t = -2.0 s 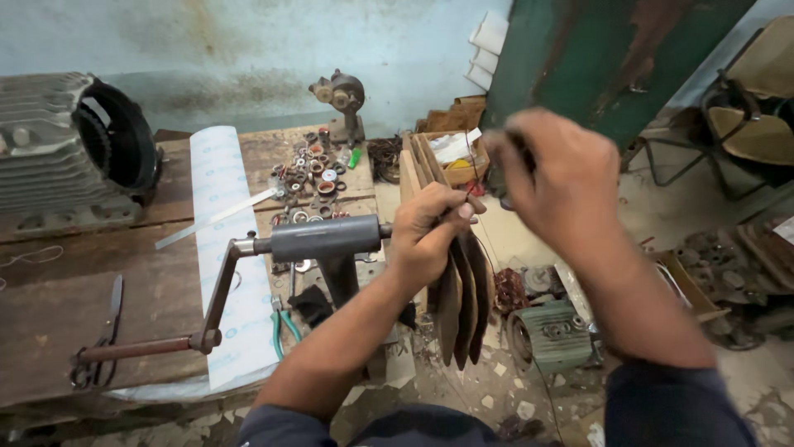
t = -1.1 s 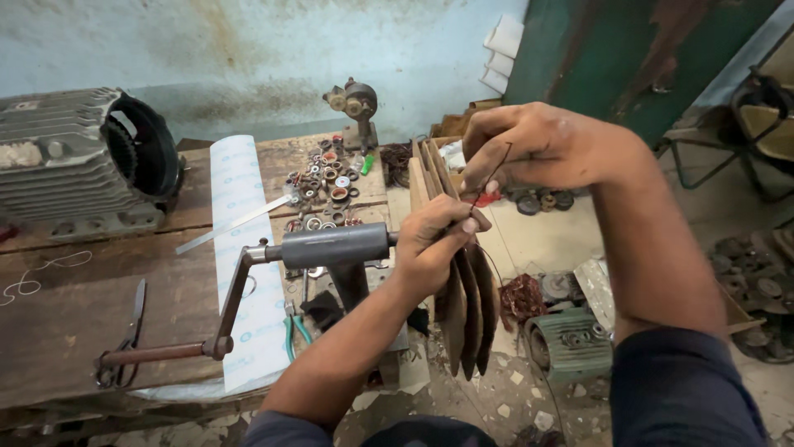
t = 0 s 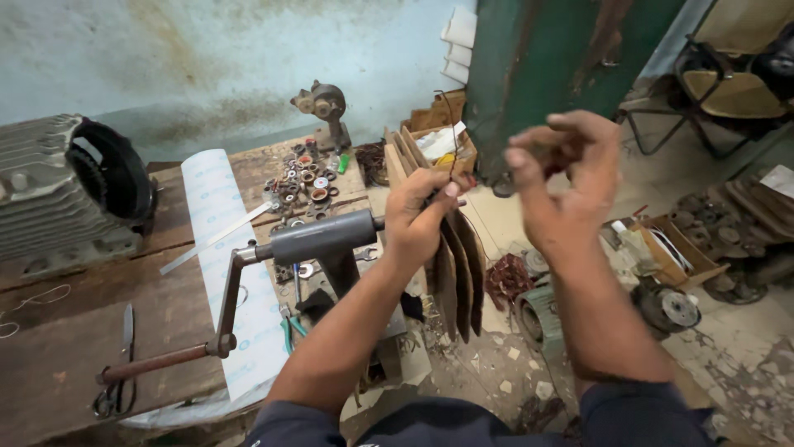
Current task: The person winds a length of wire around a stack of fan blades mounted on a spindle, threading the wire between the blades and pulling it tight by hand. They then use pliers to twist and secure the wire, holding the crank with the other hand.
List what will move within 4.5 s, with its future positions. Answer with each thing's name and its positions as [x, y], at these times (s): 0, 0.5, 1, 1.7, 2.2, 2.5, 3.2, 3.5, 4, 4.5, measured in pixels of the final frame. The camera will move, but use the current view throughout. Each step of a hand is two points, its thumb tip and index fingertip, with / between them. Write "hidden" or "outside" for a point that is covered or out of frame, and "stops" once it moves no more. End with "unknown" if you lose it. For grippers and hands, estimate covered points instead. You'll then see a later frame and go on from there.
stack of brown wooden winding plates: [447, 238] [449, 237] [453, 240] [449, 237] [451, 232] [448, 233] [431, 206] [420, 197] [416, 197] [412, 198]
metal crank with reddish grip: [223, 343] [223, 343] [223, 343] [218, 323] [208, 313] [203, 302] [191, 243] [195, 208] [186, 198] [193, 199]
thin copper wire: [452, 171] [452, 166] [474, 246] [466, 254] [466, 277] [469, 292] [458, 269] [446, 228] [437, 221] [434, 218]
left hand: [454, 188]/[462, 182] [454, 181]/[459, 180] [446, 187]/[454, 183] [449, 192]/[453, 183] [451, 170]/[451, 166] [455, 145]/[441, 150] [464, 77]/[430, 93] [462, 54]/[407, 68] [430, 86]/[395, 77] [437, 77]/[444, 66]
right hand: [513, 134]/[559, 107] [476, 257]/[487, 214] [486, 273]/[486, 271] [475, 304]/[479, 300] [473, 294]/[478, 290] [480, 317]/[484, 313] [459, 284]/[465, 282] [447, 262]/[454, 257] [442, 253]/[446, 251] [440, 249]/[444, 250]

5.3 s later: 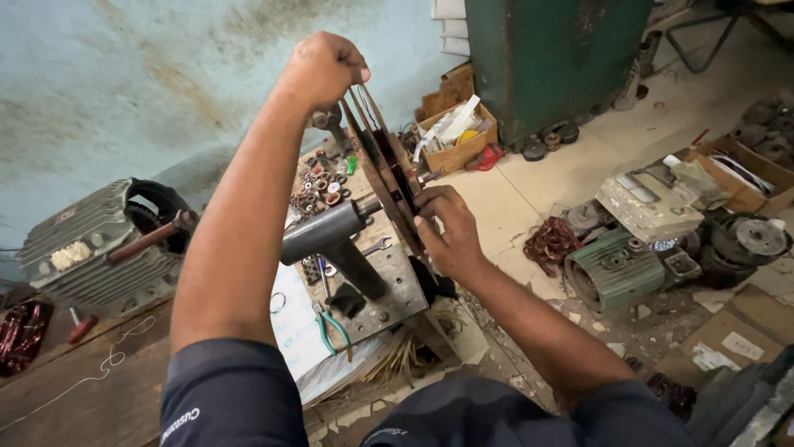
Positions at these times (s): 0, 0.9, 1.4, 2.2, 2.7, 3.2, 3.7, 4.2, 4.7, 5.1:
left hand: [369, 71]/[362, 68] [390, 58]/[396, 58] [341, 81]/[373, 71] [351, 87]/[381, 83] [384, 69]/[388, 86] [385, 94]/[382, 62] [369, 75]/[372, 44] [379, 95]/[377, 47] [346, 43]/[323, 37] [171, 192]/[154, 185]

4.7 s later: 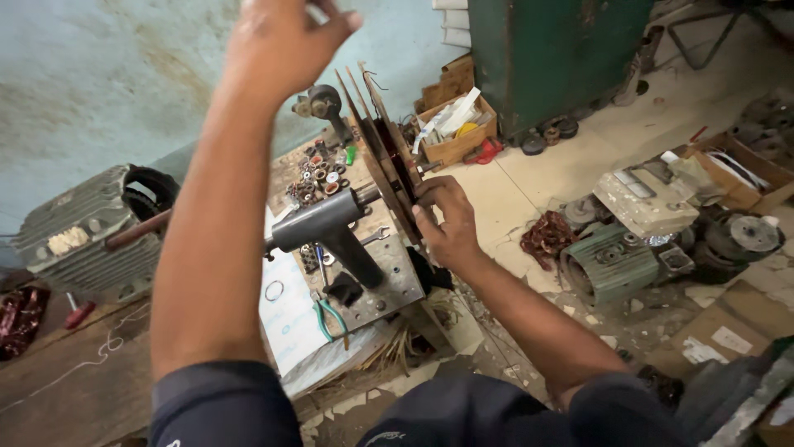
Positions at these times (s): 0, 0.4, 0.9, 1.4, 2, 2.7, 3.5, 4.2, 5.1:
stack of brown wooden winding plates: [387, 161] [391, 160] [391, 160] [401, 169] [399, 165] [397, 166] [404, 168] [399, 176] [399, 176]
metal crank with reddish grip: [161, 221] [185, 206] [182, 211] [182, 212] [188, 213] [192, 214] [191, 226] [193, 245] [193, 245]
thin copper wire: [412, 186] [418, 192] [434, 235] [447, 249] [432, 208] [433, 210] [456, 264] [485, 278] [499, 247]
left hand: [349, 31]/[326, 24] [170, 179]/[154, 172] [156, 206]/[159, 209] [158, 216]/[161, 215] [163, 216]/[166, 217] [170, 217]/[169, 221] [167, 236]/[166, 236] [464, 261]/[469, 249] [503, 270]/[511, 257]
right hand: [417, 209]/[421, 208] [421, 209]/[427, 207] [438, 249]/[441, 247] [455, 267]/[454, 249] [429, 201]/[420, 208] [435, 219]/[435, 227] [464, 287]/[464, 287] [494, 301]/[490, 302] [347, 302]/[347, 299]

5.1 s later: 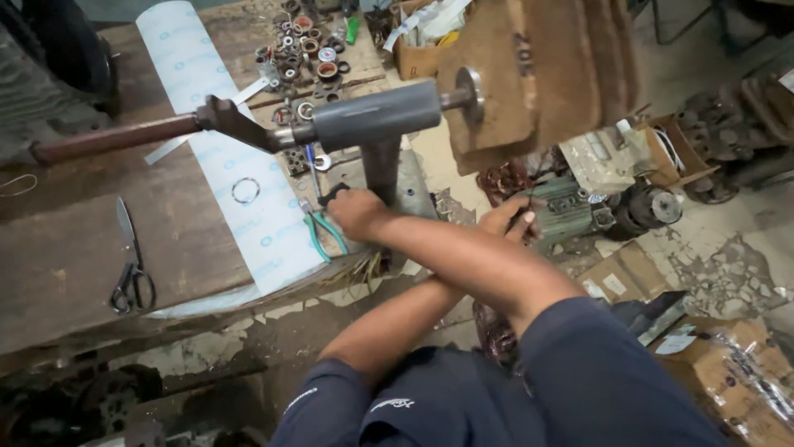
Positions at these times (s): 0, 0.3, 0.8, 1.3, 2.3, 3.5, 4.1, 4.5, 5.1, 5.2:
stack of brown wooden winding plates: [541, 77] [541, 77] [541, 77] [541, 77] [541, 77] [514, 100] [512, 96] [506, 104] stops
metal crank with reddish grip: [216, 114] [216, 114] [216, 114] [216, 114] [216, 114] [251, 170] [258, 174] [271, 177] [308, 191] [337, 236]
thin copper wire: [535, 189] [519, 172] [522, 176] [503, 182] [505, 219] [486, 185] [473, 214] [475, 206] [502, 231] [502, 234]
small black cloth: [335, 195] [333, 200] [356, 272] [551, 252] [508, 196] [484, 235] [485, 310] [493, 276] [486, 185] [487, 190]
left hand: [534, 214]/[543, 202] [524, 205]/[530, 196] [532, 202]/[536, 195] [510, 219]/[514, 207] [501, 226]/[511, 216] [234, 164]/[163, 113] [232, 161]/[154, 105] [229, 166]/[149, 108] [229, 169]/[146, 111] [235, 167]/[135, 123]
right hand: [338, 217]/[337, 213] [349, 223]/[338, 210] [378, 262]/[333, 240] [560, 232]/[544, 223] [521, 191]/[521, 182] [496, 208]/[490, 214] [484, 287]/[477, 280] [513, 256]/[507, 249] [519, 166]/[505, 163] [516, 168]/[502, 162]

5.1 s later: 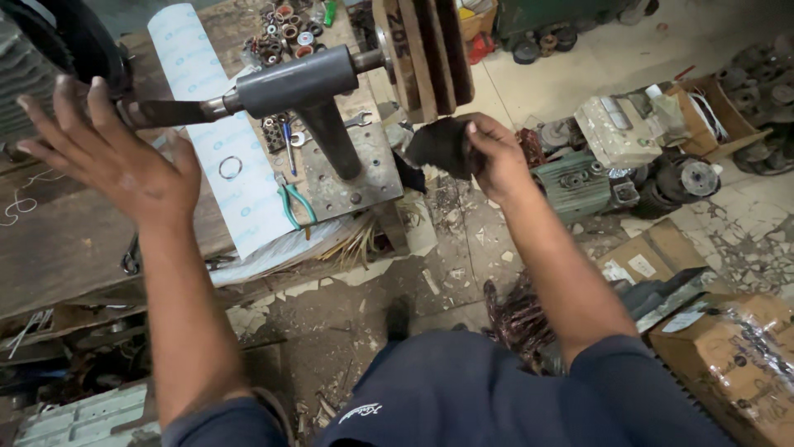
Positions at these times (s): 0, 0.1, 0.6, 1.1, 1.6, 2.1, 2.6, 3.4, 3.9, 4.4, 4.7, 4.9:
stack of brown wooden winding plates: [424, 52] [422, 54] [422, 54] [422, 54] [422, 54] [422, 54] [422, 54] [405, 19] [394, 32] [389, 42] [389, 50] [391, 61]
metal crank with reddish grip: [134, 114] [165, 154] [165, 154] [165, 154] [165, 154] [165, 154] [165, 154] [120, 72] [111, 26] [114, 16] outside [214, 26]
thin copper wire: [459, 192] [459, 195] [457, 193] [465, 209] [460, 218] [467, 219] [473, 224] [440, 180] [433, 132] [430, 174] [435, 185] [437, 189]
small black cloth: [440, 147] [441, 152] [443, 156] [442, 176] [438, 186] [435, 182] [439, 184] [422, 135] [432, 176] [435, 219] [439, 232] [439, 242]
left hand: [173, 132]/[97, 83] [178, 131]/[86, 92] [457, 206]/[465, 196] [469, 217]/[473, 230] [467, 221]/[481, 225] [480, 236]/[495, 237] [499, 256]/[505, 263] [121, 95]/[30, 31] [109, 59]/outside [97, 22]/outside [164, 32]/outside [197, 41]/outside
right hand: [470, 124]/[459, 122] [468, 127]/[455, 122] [467, 128]/[456, 123] [469, 172]/[457, 154] [460, 166]/[451, 164] [440, 156]/[435, 154] [445, 160]/[438, 162] [429, 109]/[429, 112] [438, 157]/[436, 150] [437, 203]/[439, 191] [442, 217]/[443, 212] [442, 227]/[443, 220]

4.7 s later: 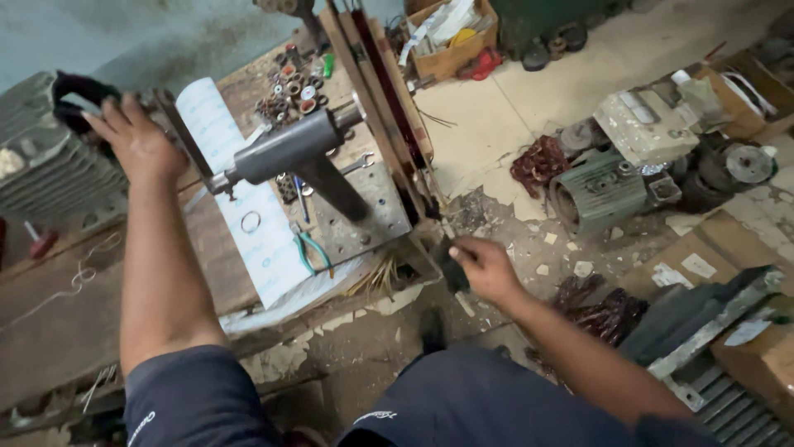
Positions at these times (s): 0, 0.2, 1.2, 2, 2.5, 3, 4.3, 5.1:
stack of brown wooden winding plates: [378, 97] [383, 106] [388, 120] [367, 90] [373, 97] [380, 116] [375, 88] [371, 94]
metal crank with reddish grip: [161, 99] [205, 117] [227, 163] [266, 203] [274, 222] [260, 266] [265, 204] [122, 116]
thin copper wire: [440, 219] [442, 223] [451, 251] [443, 232] [445, 234] [450, 241] [449, 231] [447, 241]
small black cloth: [450, 264] [450, 276] [482, 335] [460, 275] [459, 275] [465, 283] [462, 284] [459, 288]
left hand: [175, 120]/[125, 76] [205, 120]/[179, 91] [239, 170]/[245, 132] [274, 219]/[251, 194] [277, 230]/[256, 206] [249, 263]/[238, 262] [279, 221]/[249, 196] [112, 106]/[64, 97]
right hand: [451, 250]/[452, 244] [451, 261]/[452, 253] [484, 320]/[482, 309] [460, 261]/[462, 252] [456, 257]/[456, 245] [461, 268]/[463, 259] [466, 276]/[467, 268] [463, 276]/[465, 265]

